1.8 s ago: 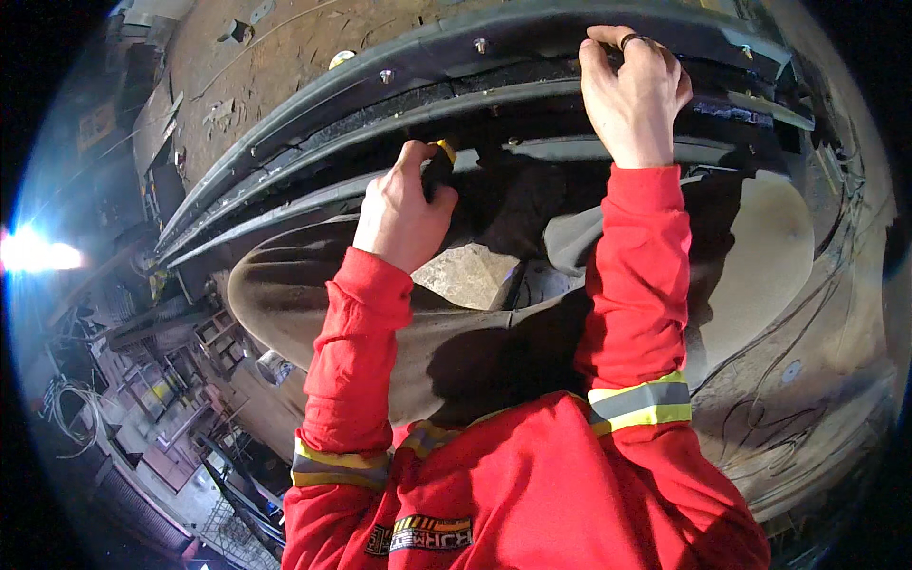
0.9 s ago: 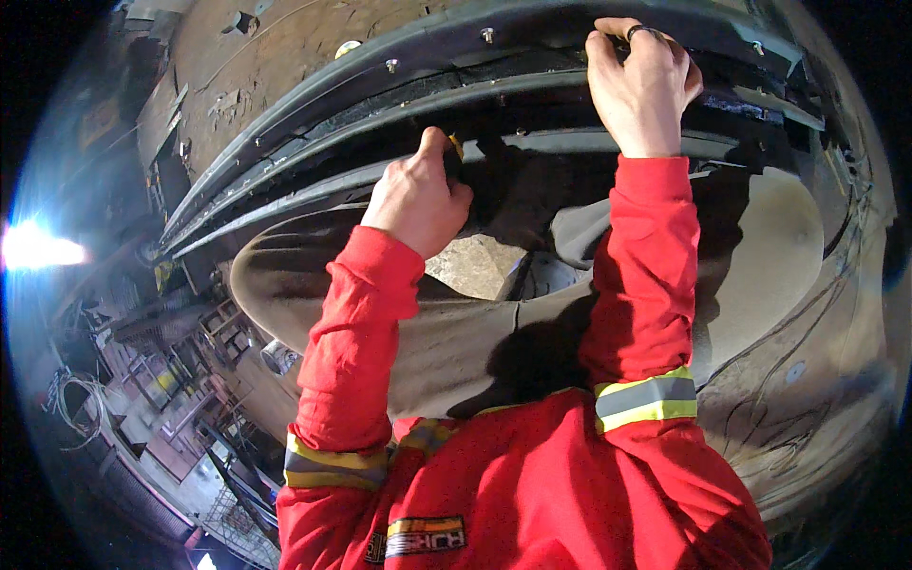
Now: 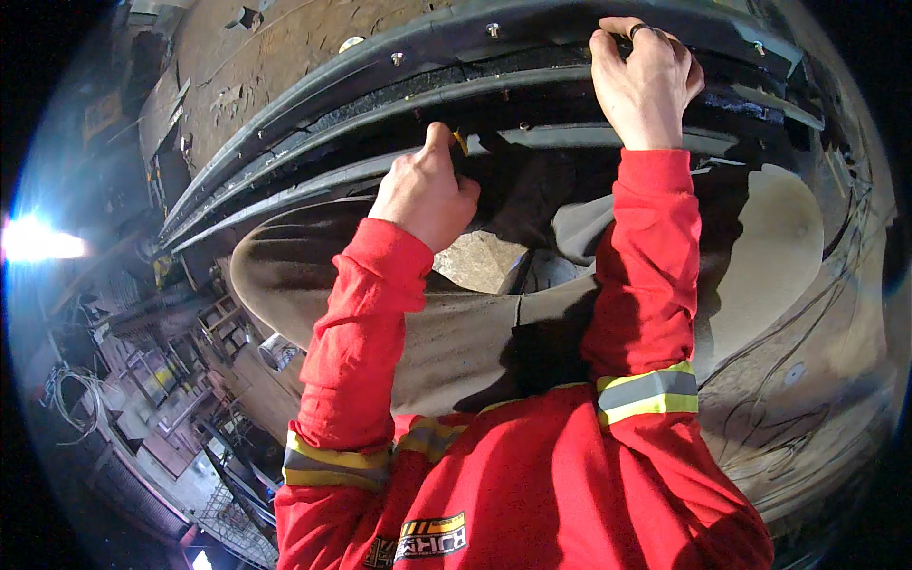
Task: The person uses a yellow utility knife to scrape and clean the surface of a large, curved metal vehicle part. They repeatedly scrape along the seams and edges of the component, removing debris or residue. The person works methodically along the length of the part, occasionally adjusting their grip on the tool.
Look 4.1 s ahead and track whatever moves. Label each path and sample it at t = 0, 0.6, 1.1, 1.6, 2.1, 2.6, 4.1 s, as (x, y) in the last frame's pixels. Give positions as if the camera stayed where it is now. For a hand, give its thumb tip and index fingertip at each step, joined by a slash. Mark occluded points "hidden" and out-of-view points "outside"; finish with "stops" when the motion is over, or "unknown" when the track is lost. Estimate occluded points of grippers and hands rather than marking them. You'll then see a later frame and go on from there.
yellow and black utility knife: (457, 148) (466, 153) (466, 163) (469, 161) (466, 153) (467, 177) (495, 178)
left hand: (463, 180)/(448, 141) (474, 196)/(454, 161) (477, 208)/(457, 171) (483, 207)/(460, 169) (475, 195)/(451, 159) (483, 221)/(459, 179) (508, 219)/(490, 183)

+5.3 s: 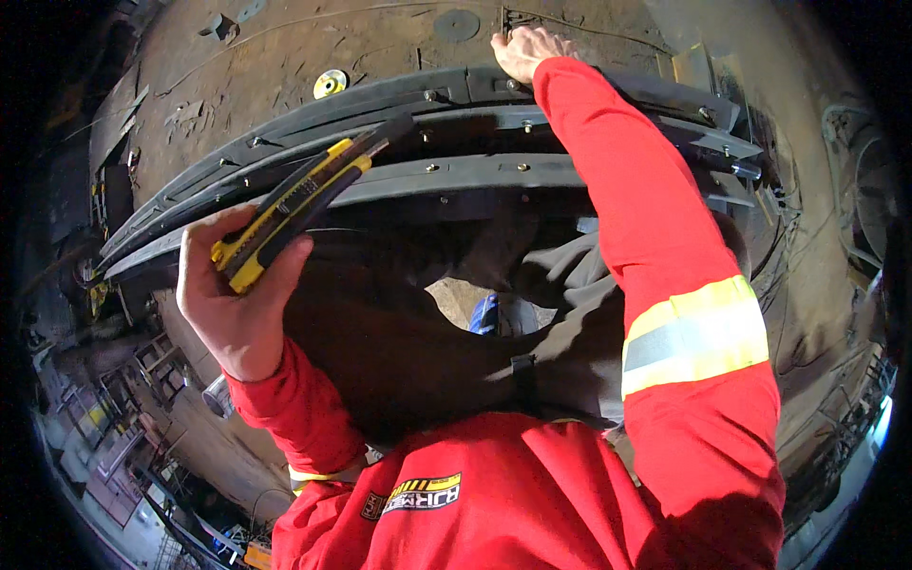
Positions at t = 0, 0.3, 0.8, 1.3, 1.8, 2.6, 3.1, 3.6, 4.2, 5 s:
yellow and black utility knife: (296, 204) (291, 161) (390, 183) (439, 171) (438, 169) (444, 167) (442, 166) (439, 160) (427, 155) (432, 143)
left hand: (299, 244)/(246, 209) (285, 200)/(225, 152) (409, 193)/(377, 157) (452, 180)/(436, 155) (454, 173)/(432, 150) (460, 173)/(433, 148) (458, 174)/(430, 149) (457, 167)/(428, 144) (455, 155)/(431, 136) (452, 154)/(438, 121)
right hand: (497, 36)/(515, 43) (506, 34)/(524, 37) (431, 178)/(382, 201) (452, 163)/(419, 155) (461, 159)/(428, 156) (460, 161)/(426, 155) (466, 162)/(429, 160) (467, 150)/(431, 144) (450, 141)/(417, 141) (453, 129)/(421, 125)

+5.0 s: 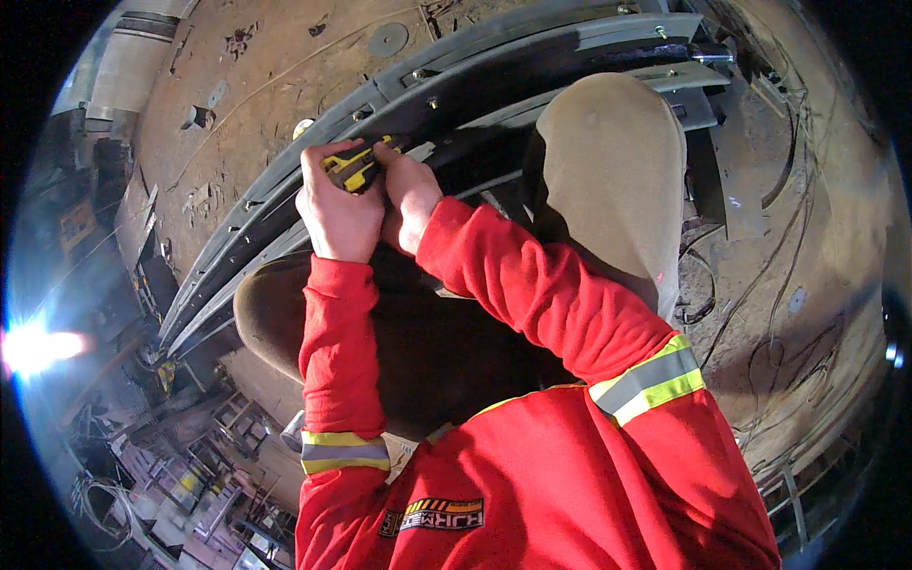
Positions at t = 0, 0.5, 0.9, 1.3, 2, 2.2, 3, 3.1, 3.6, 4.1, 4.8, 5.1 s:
yellow and black utility knife: (359, 164) (357, 167) (347, 167) (354, 173) (356, 169) (354, 170) (342, 168) (340, 169) (336, 168) (327, 161) (270, 124) (286, 162)
left hand: (374, 166)/(346, 146) (372, 164)/(345, 146) (365, 164)/(335, 149) (372, 172)/(341, 158) (373, 166)/(345, 155) (376, 166)/(345, 152) (358, 170)/(330, 153) (357, 168)/(329, 153) (354, 164)/(323, 151) (339, 159)/(314, 143) (285, 131)/(246, 111) (302, 211)/(256, 189)
right hand: (378, 142)/(351, 151) (377, 143)/(350, 154) (368, 143)/(344, 157) (375, 154)/(352, 162) (374, 149)/(348, 157) (377, 145)/(350, 157) (360, 145)/(338, 158) (360, 144)/(336, 155) (356, 144)/(336, 156) (350, 142)/(322, 148) (300, 89)/(268, 105) (284, 147)/(292, 155)

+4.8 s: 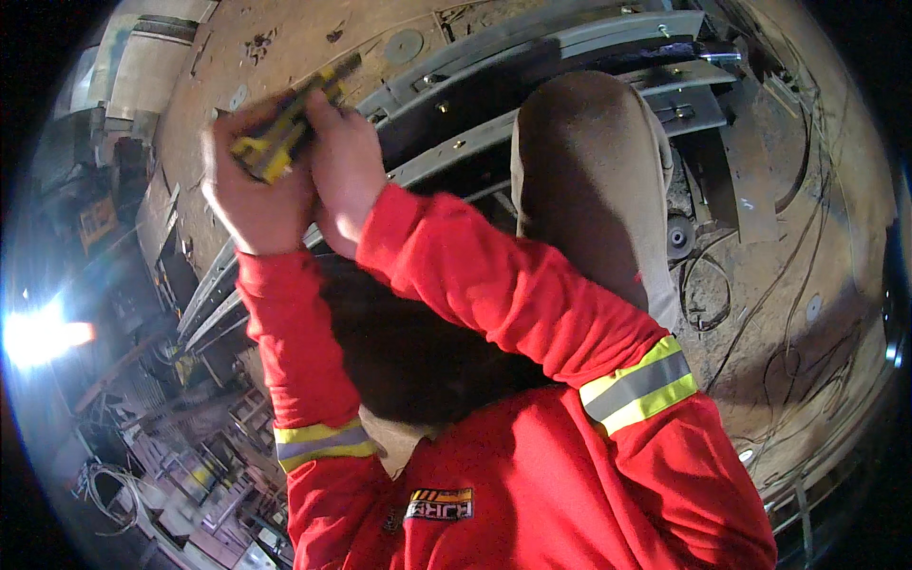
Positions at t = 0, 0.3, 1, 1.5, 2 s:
yellow and black utility knife: (288, 125) (304, 161) (388, 174) stops
left hand: (302, 132)/(265, 113) (318, 207)/(275, 185) (398, 213)/(370, 162) (401, 207)/(373, 160) (405, 205)/(375, 161)
right hand: (316, 94)/(287, 108) (302, 147)/(310, 155) (427, 179)/(430, 164) (424, 194)/(431, 177) (425, 165)/(431, 149)

